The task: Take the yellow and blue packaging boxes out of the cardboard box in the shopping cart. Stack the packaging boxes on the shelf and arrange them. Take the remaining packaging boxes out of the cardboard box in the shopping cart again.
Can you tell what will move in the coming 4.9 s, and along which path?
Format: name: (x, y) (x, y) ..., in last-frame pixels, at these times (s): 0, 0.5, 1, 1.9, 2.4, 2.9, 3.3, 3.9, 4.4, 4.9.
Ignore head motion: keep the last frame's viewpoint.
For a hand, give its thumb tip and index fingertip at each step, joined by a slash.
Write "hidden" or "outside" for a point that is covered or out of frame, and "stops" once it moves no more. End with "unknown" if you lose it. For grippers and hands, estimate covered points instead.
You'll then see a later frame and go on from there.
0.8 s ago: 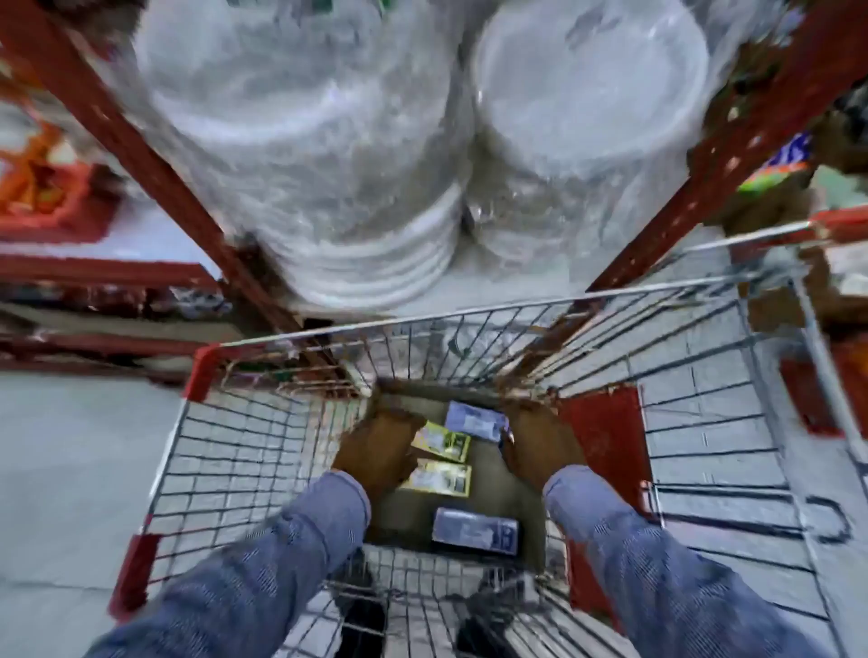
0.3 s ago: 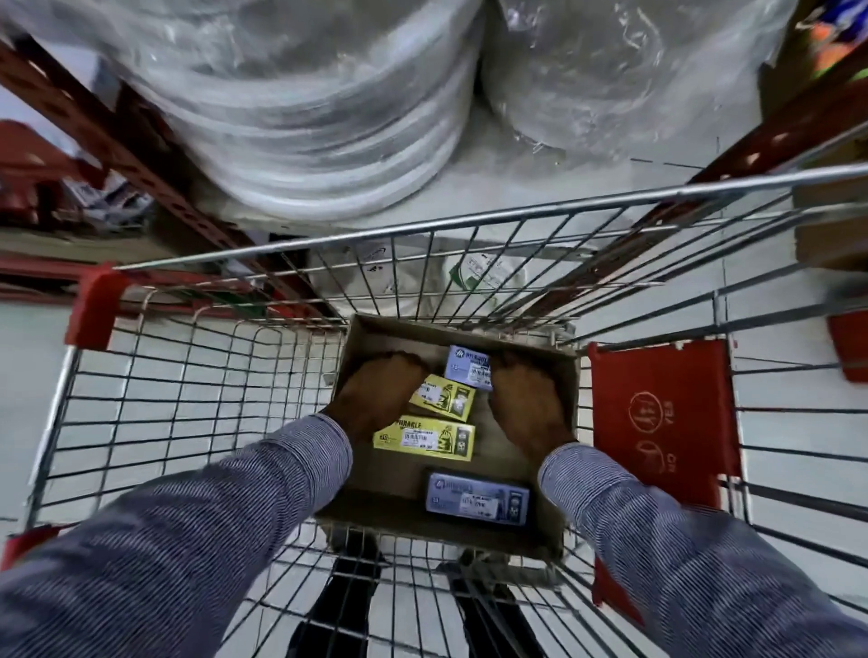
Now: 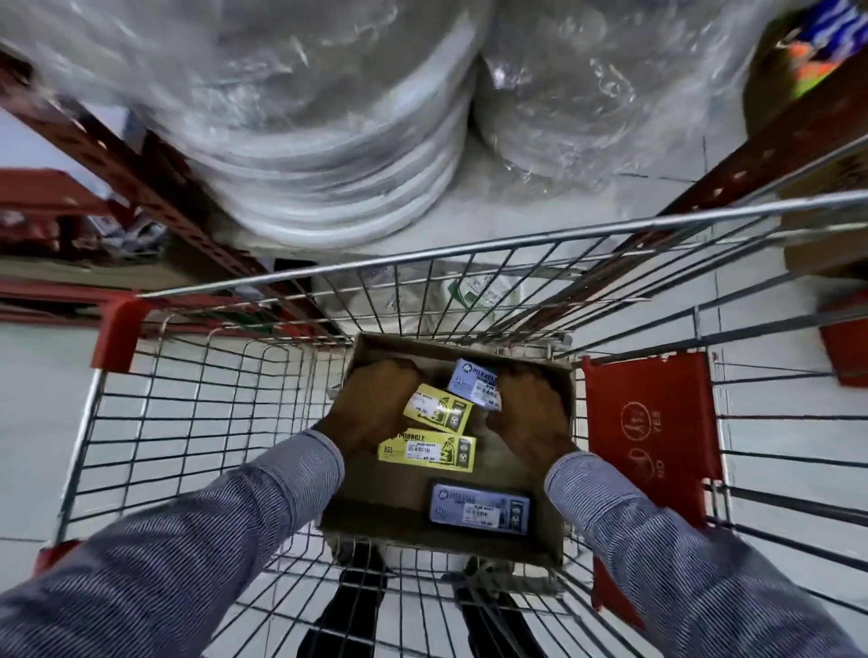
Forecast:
yellow packaging box: (435, 407) (256, 386) hidden hidden hidden hidden hidden hidden hidden hidden
blue packaging box: (480, 387) (640, 240) hidden hidden hidden hidden hidden hidden hidden hidden
yellow packaging box: (427, 449) (427, 449) (427, 449) (427, 449) (427, 449) (427, 449) (427, 449) (427, 449) (442, 452) (416, 380)
blue packaging box: (479, 509) (479, 509) (479, 509) (479, 509) (479, 509) (479, 509) (479, 509) (479, 509) (468, 508) (491, 451)
left hand: (414, 424)/(423, 384) (122, 501)/(150, 365) unknown
right hand: (490, 416)/(498, 381) (654, 420)/(733, 277) unknown

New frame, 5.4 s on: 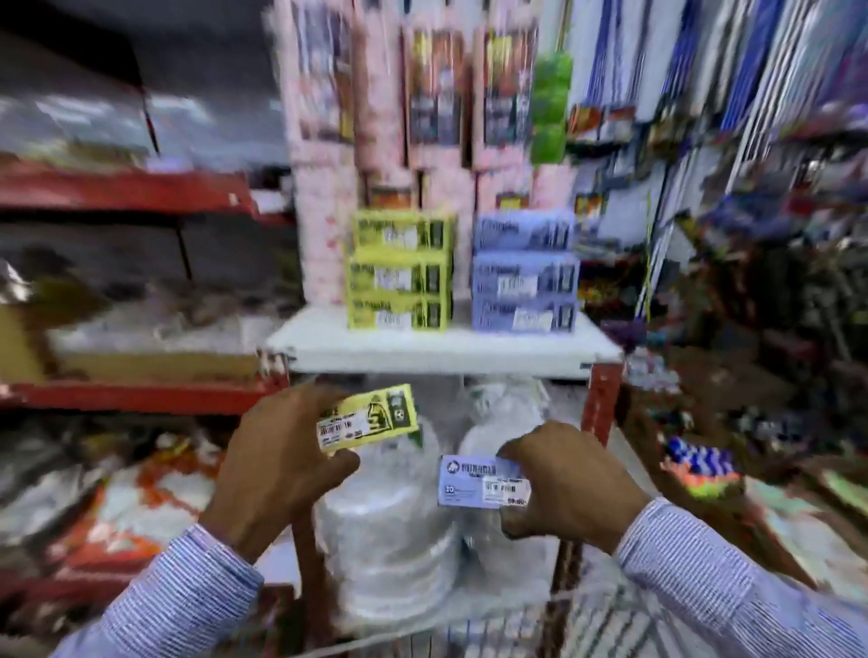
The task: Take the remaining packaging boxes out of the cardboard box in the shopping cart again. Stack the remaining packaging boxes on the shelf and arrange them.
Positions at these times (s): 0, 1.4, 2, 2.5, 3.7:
yellow packaging box: (365, 418) (405, 233) (386, 234) (381, 236) (400, 232)
blue packaging box: (488, 483) (526, 232) (528, 234) (528, 234) (535, 239)
left hand: (356, 465)/(349, 403) (385, 252)/(399, 216) (374, 267)/(365, 223) (369, 268)/(359, 218) (517, 261)/(513, 213)
right hand: (505, 525)/(523, 482) (525, 247)/(532, 220) (398, 269)/(403, 208) (398, 268)/(403, 214) (549, 255)/(569, 203)

